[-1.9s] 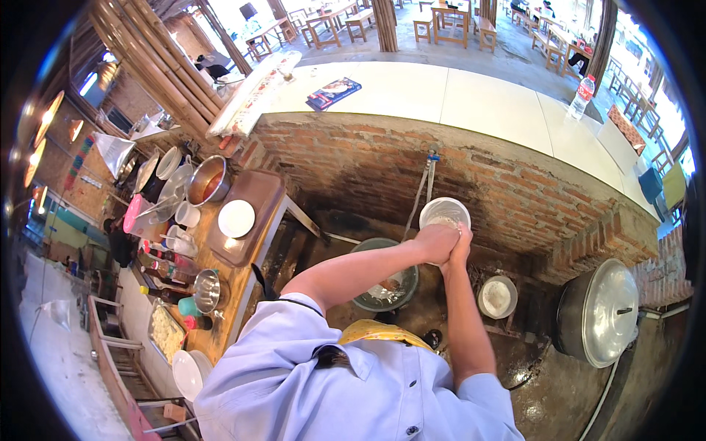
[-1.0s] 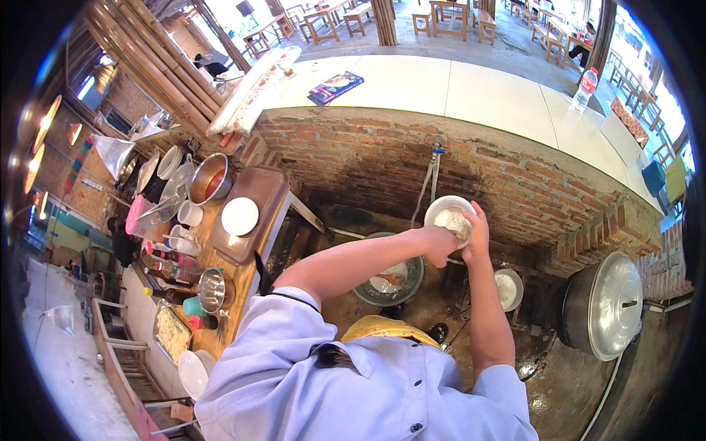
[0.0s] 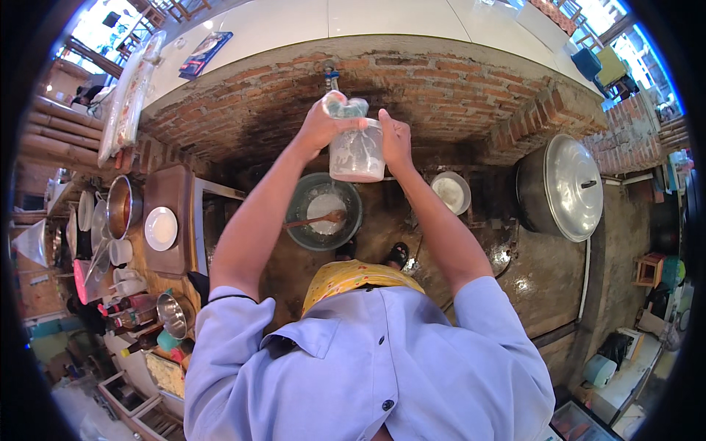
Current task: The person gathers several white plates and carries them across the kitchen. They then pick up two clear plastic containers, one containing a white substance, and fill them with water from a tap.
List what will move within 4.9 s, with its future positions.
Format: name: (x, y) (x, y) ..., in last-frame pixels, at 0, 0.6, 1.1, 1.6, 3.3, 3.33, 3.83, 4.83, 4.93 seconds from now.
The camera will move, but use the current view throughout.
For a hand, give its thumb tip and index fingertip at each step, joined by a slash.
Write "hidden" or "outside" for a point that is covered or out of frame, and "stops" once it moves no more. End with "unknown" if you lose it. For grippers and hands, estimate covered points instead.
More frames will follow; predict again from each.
clear plastic container: (357, 149) (347, 135) (344, 117) (346, 127) (352, 119) (355, 121) (371, 134) (315, 137) (312, 134)
soapy yellow-green sponge: (346, 108) (322, 113) (302, 112) hidden (319, 113) (323, 114) (343, 133) (290, 125) (288, 132)
left hand: (362, 125)/(346, 117) (329, 121)/(330, 110) (304, 105)/(311, 99) (339, 97)/(346, 95) (333, 121)/(330, 113) (335, 123)/(330, 116) (371, 135)/(368, 123) (285, 120)/(295, 117) (289, 126)/(296, 118)
right hand: (380, 113)/(380, 136) (359, 96)/(368, 119) (377, 93)/(365, 114) (378, 105)/(364, 118) (375, 116)/(386, 101) (387, 109)/(397, 99) (402, 126)/(380, 124) (324, 154)/(325, 103) (326, 126)/(333, 96)

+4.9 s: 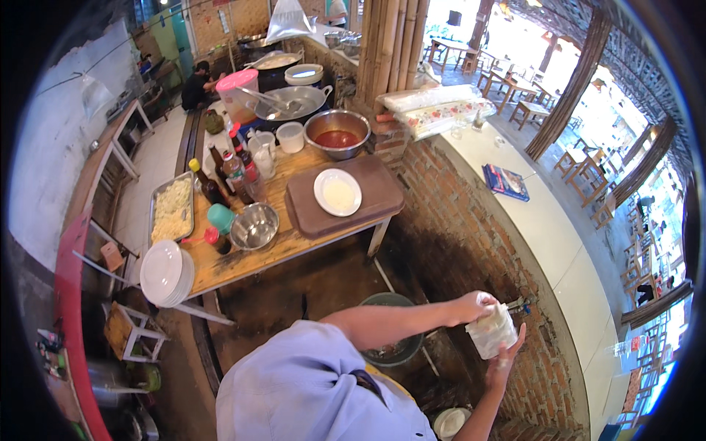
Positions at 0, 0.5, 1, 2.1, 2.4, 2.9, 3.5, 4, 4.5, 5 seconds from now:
clear plastic container: (492, 330) (484, 340) (463, 360) (453, 322) (433, 332) (453, 330) (441, 330) (434, 312) (441, 302) (444, 314)
soapy yellow-green sponge: (487, 310) (475, 322) (455, 343) (431, 316) (422, 312) (435, 315) (436, 304) (441, 308) (436, 302) (431, 296)
left hand: (494, 311)/(498, 310) (478, 323)/(486, 319) (461, 341)/(466, 339) (431, 313)/(443, 307) (427, 314)/(436, 313) (439, 304)/(447, 305) (446, 297)/(452, 299) (437, 314)/(446, 296) (425, 279)/(445, 286) (433, 301)/(441, 278)
right hand: (507, 343)/(521, 327) (491, 355)/(508, 334) (462, 376)/(488, 354) (474, 333)/(466, 320) (426, 353)/(455, 324) (447, 344)/(478, 319) (479, 310)/(455, 303) (462, 300)/(449, 314) (470, 301)/(456, 305) (466, 302)/(456, 301)

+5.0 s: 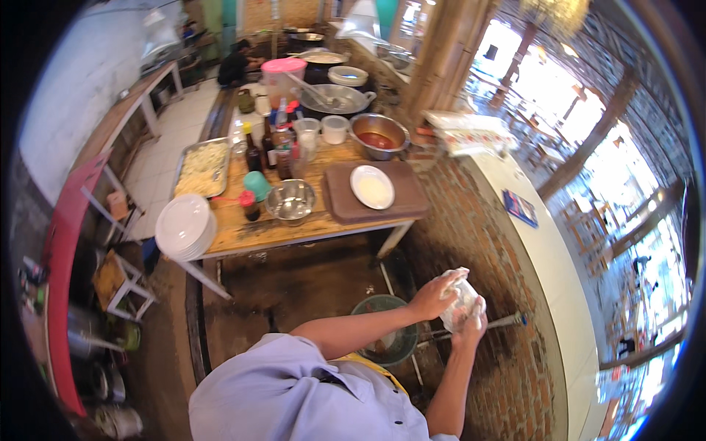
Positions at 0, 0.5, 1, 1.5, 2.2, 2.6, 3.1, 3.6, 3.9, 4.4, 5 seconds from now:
clear plastic container: (460, 305) (466, 295) (467, 298) (475, 312) (446, 313) (446, 325) (444, 327) (438, 318) (443, 319) (446, 311) (445, 318)
soapy yellow-green sponge: (452, 287) (452, 279) (460, 285) (468, 291) (430, 285) (438, 287) (448, 324) (443, 314) (449, 318) hidden hidden
left hand: (454, 291)/(464, 272) (462, 292)/(461, 269) (458, 265)/(464, 264) (467, 307)/(475, 295) (437, 302)/(445, 292) (442, 302)/(442, 279) (436, 336)/(438, 332) (441, 336)/(442, 328) (431, 335)/(438, 331) (443, 318)/(440, 312) (442, 319)/(439, 317)
right hand: (480, 298)/(470, 297) (468, 292)/(461, 282) (483, 313)/(475, 301) (452, 311)/(453, 314) (476, 317)/(457, 304) (468, 333)/(453, 318) (467, 332)/(449, 317) (465, 322)/(444, 308) (469, 321)/(445, 308) (472, 316)/(455, 300) (471, 322)/(456, 308)

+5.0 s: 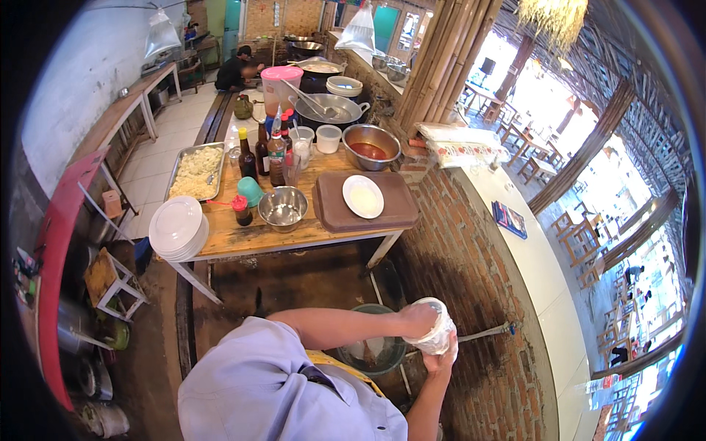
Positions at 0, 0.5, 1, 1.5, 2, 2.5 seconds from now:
left hand: (429, 328)/(425, 325) (445, 334)/(445, 334) (448, 334)/(441, 330) (435, 344)/(444, 338) (434, 339)/(442, 332) (450, 312)/(457, 321)

